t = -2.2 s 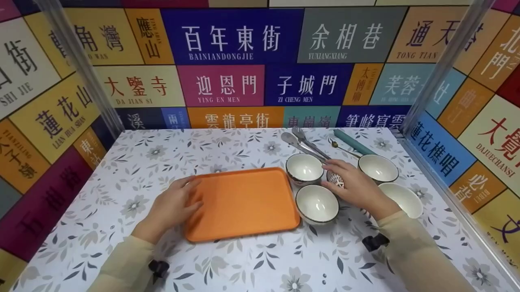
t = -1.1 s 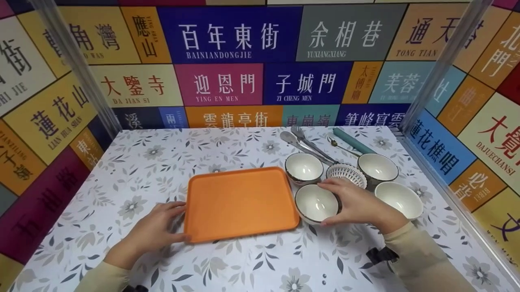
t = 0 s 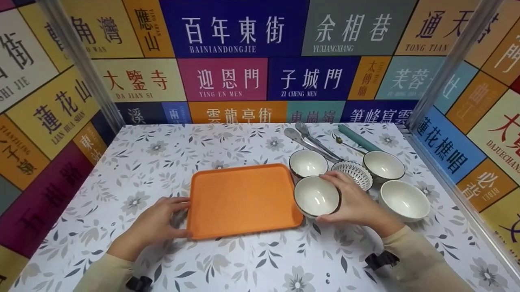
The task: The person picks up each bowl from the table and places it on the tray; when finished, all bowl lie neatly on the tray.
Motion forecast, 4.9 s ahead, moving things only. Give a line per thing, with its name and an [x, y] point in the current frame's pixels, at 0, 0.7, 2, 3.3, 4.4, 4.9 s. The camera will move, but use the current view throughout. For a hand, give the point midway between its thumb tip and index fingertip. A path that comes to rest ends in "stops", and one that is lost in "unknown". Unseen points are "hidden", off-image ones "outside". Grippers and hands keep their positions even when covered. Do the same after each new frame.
small cream bowl with dark rim: [317, 197] [278, 190] [217, 177] [206, 175] stops
right hand: [323, 194] [284, 186] [225, 172] [219, 170] [268, 174] [292, 170]

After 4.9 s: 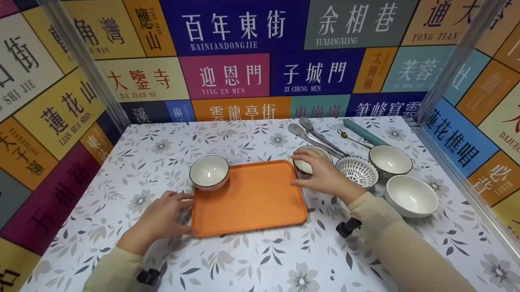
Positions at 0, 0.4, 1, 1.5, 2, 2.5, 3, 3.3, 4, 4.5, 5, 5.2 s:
small cream bowl with dark rim: [310, 161] [310, 161] [313, 162] [313, 162] [311, 159] [302, 166] [280, 183] [268, 192] [239, 207] [224, 209] [216, 210] [215, 211]
right hand: [295, 166] [310, 159] [319, 157] [319, 157] [318, 154] [308, 162] [288, 178] [276, 187] [248, 201] [234, 203] [225, 205] [224, 205]

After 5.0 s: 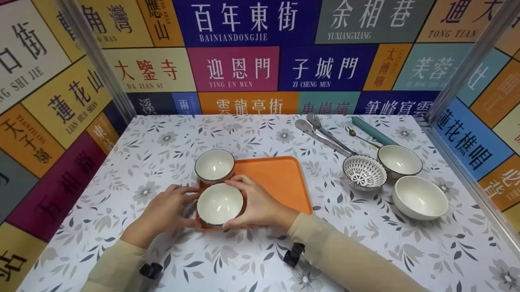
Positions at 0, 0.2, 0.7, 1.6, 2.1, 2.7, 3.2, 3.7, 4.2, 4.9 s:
black-and-white patterned bowl: [364, 173] [364, 173] [364, 173] [364, 173] [364, 173] [364, 173] [364, 173] [364, 172] [363, 172] [351, 171]
right hand: [230, 199] [229, 200] [229, 201] [278, 183] [311, 178] [338, 166] [355, 162] [367, 167] [367, 169] [354, 167]

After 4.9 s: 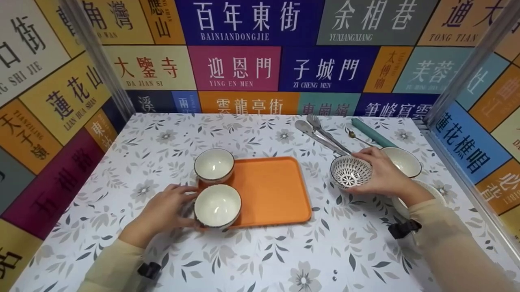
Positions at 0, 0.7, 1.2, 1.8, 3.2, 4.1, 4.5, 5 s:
black-and-white patterned bowl: [351, 173] [320, 177] [299, 178] [274, 181] [254, 180] stops
right hand: [354, 169] [323, 173] [302, 175] [277, 176] [258, 175] [306, 176] [328, 179] [355, 180]

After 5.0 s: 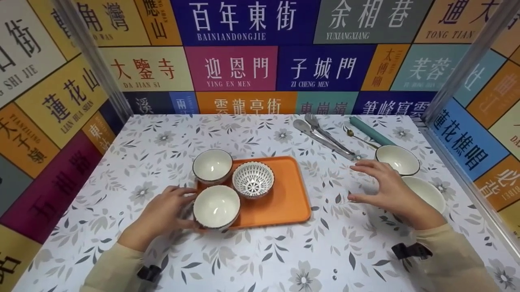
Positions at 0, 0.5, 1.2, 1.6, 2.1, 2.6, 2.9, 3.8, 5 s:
plain white bowl: [420, 196] [420, 196] [420, 196] [417, 198] [416, 198] [402, 199] [385, 200] [328, 195] [294, 199]
right hand: [354, 178] [384, 181] [404, 186] [416, 191] [419, 193] [403, 193] [386, 193] [332, 191] [299, 194]

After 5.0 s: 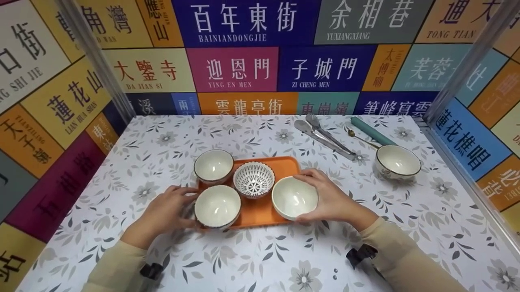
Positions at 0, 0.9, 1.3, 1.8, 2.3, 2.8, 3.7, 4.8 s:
cream floral bowl with thin black rim: [397, 163] [397, 163] [397, 163] [397, 163] [397, 163] [397, 163] [398, 164] [355, 165]
right hand: [300, 194] [307, 190] [342, 171] [382, 159] [403, 155] [408, 156] [404, 159] [361, 161]

